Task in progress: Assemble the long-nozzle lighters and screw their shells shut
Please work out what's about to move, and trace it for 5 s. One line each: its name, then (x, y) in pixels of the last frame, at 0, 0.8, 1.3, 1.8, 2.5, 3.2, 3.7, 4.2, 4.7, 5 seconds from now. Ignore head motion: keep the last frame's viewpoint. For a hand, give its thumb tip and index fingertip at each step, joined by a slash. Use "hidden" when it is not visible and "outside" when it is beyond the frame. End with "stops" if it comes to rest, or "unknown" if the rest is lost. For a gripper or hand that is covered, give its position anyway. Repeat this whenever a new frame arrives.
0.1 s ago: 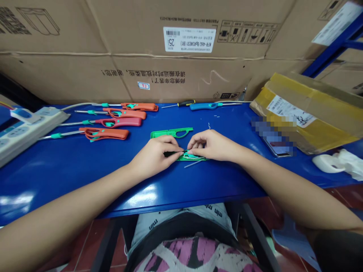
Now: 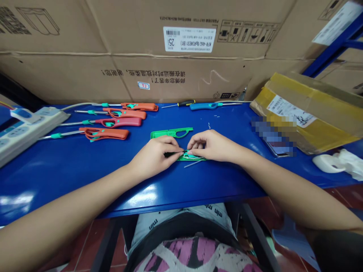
open green long-nozzle lighter body: (196, 156) (194, 156) (194, 156) (194, 157) (193, 158) (192, 157) (191, 156) (189, 154) (189, 151) (190, 149)
left hand: (182, 154)/(187, 153) (183, 154)/(186, 153) (182, 154)/(186, 154) (182, 155)/(184, 156) (185, 161)/(185, 158) (184, 159)/(184, 158) (178, 152)/(181, 155) (177, 161)/(179, 151) (178, 159)/(179, 150) (184, 157)/(181, 149)
right hand: (188, 155)/(189, 153) (197, 157)/(198, 159) (196, 158)/(199, 161) (194, 160)/(198, 161) (192, 160)/(198, 160) (198, 159)/(204, 163) (194, 158)/(198, 163) (193, 155)/(197, 160) (193, 153)/(191, 155) (192, 152)/(189, 152)

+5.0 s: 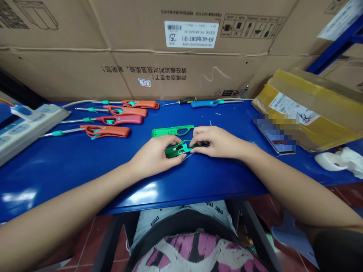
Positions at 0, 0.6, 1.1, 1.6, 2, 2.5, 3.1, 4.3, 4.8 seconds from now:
left hand: (185, 155)/(183, 147) (183, 150)/(181, 144) (184, 150)/(182, 146) (185, 150)/(183, 147) (185, 150)/(182, 146) (187, 151)/(185, 148) (186, 149)/(186, 148) (183, 148)/(187, 145) (185, 154)/(185, 155)
right hand: (193, 149)/(191, 149) (193, 149)/(189, 146) (193, 150)/(192, 150) (191, 152)/(189, 150) (196, 134)/(194, 138) (188, 145)/(187, 142) (187, 150)/(191, 151) (199, 150)/(199, 149) (204, 148)/(204, 151)

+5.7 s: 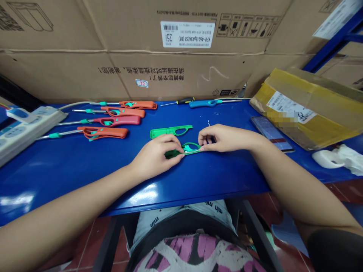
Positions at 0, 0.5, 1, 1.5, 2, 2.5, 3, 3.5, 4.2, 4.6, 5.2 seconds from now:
left hand: (183, 154)/(184, 155) (185, 158)/(184, 145) stops
right hand: (201, 151)/(203, 149) (208, 151)/(209, 149) stops

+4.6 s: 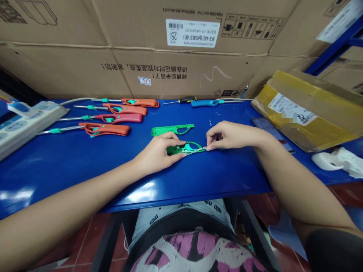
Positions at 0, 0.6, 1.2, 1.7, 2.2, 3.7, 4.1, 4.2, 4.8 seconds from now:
small translucent gas tank: hidden hidden hidden hidden hidden (163, 135) (164, 137) (165, 136) (172, 146)
left hand: (186, 153)/(188, 142) (186, 154)/(188, 143) (187, 154)/(189, 144) (188, 158)/(189, 142) (185, 152)/(188, 144) (167, 137)/(165, 134) (169, 138)/(167, 136) (170, 137)/(167, 136) (178, 149)/(181, 146)
right hand: (208, 149)/(211, 151) (207, 150)/(211, 148) (203, 148)/(204, 147) (212, 115)/(219, 124) (226, 123)/(220, 117) (200, 132)/(198, 131) (188, 154)/(187, 154) stops

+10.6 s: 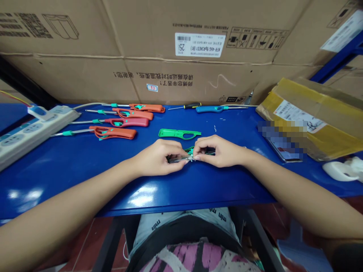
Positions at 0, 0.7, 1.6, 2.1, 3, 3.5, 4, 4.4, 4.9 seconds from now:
left hand: (186, 163)/(189, 162) (185, 162)/(188, 161) (185, 161)/(188, 160) (183, 156)/(187, 152) (182, 157)/(184, 154) (176, 162)/(180, 152) (181, 158)/(184, 153) stops
right hand: (197, 159)/(197, 161) (196, 157)/(196, 159) (197, 156)/(196, 159) (193, 149)/(192, 153) (188, 151)/(190, 155) (190, 151)/(192, 156) (192, 152)/(195, 156) (192, 153)/(194, 155) (193, 149)/(192, 147)

